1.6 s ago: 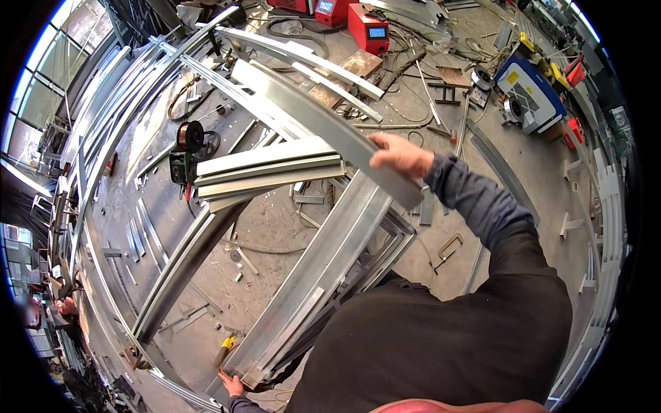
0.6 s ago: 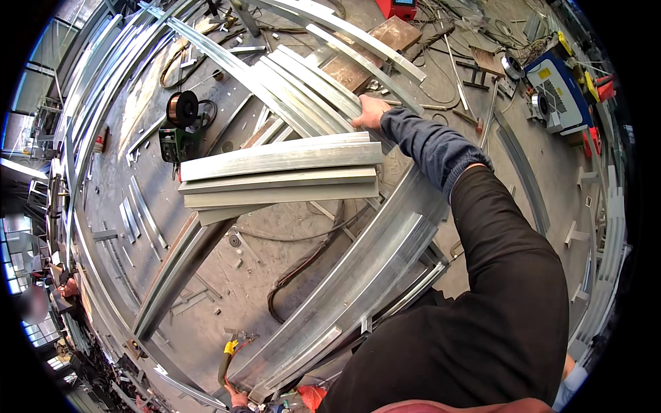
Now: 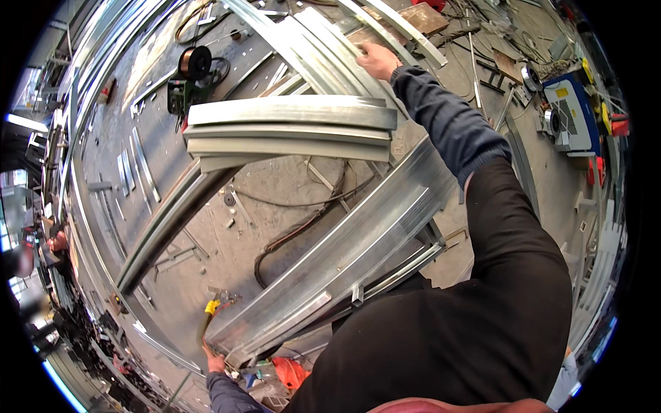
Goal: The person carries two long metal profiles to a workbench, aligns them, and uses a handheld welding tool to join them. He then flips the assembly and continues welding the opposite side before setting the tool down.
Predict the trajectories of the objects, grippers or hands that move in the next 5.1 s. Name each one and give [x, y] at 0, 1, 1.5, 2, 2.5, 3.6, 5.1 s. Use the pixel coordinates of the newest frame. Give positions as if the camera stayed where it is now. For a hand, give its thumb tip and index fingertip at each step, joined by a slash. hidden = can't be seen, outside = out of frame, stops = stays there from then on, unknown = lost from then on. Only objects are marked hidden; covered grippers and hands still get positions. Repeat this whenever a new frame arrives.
short galvanized rectangular profile: [341, 45] [322, 57] [322, 57] hidden hidden hidden hidden
pale rectangular metal profile: [289, 142] [283, 120] [258, 138] [293, 107] stops
left hand: [221, 351]/[199, 338] [226, 346]/[207, 336] [226, 342]/[206, 332] [229, 341]/[209, 334] [229, 341]/[209, 334] [226, 343]/[207, 334] [234, 347]/[221, 337]
right hand: [360, 63]/[361, 51] [301, 123]/[300, 114] [319, 183]/[307, 170] [328, 317]/[313, 312] [312, 331]/[298, 327] [304, 335]/[281, 323] [321, 326]/[304, 312]

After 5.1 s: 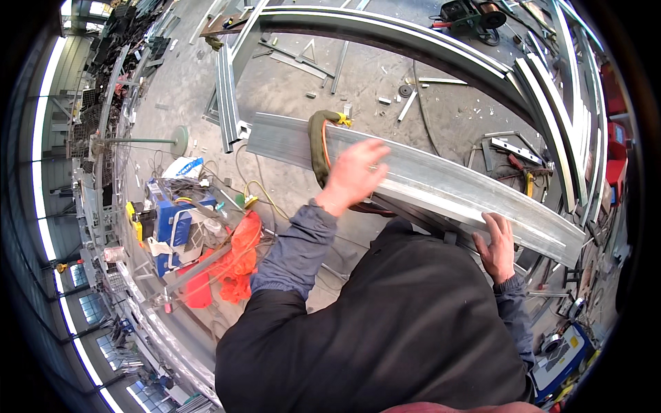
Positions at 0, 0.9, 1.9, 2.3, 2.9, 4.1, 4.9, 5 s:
narrow galvanized metal tube: [224, 95] [224, 95] [216, 88] [221, 54] [429, 164] [408, 194] [419, 207] [420, 200]
left hand: [375, 163]/[376, 142] [237, 135]/[242, 140] [205, 126]/[211, 125] [179, 99]/[183, 96] [374, 135]/[378, 134] [413, 214]/[429, 185] [389, 210]/[407, 182] [387, 211]/[404, 183]
right hand: [477, 236]/[486, 214] [506, 231]/[508, 221] [509, 206]/[510, 196] [484, 159]/[484, 142] [492, 202]/[502, 176] [436, 210]/[445, 197] [459, 234]/[464, 202] [472, 227]/[479, 195]

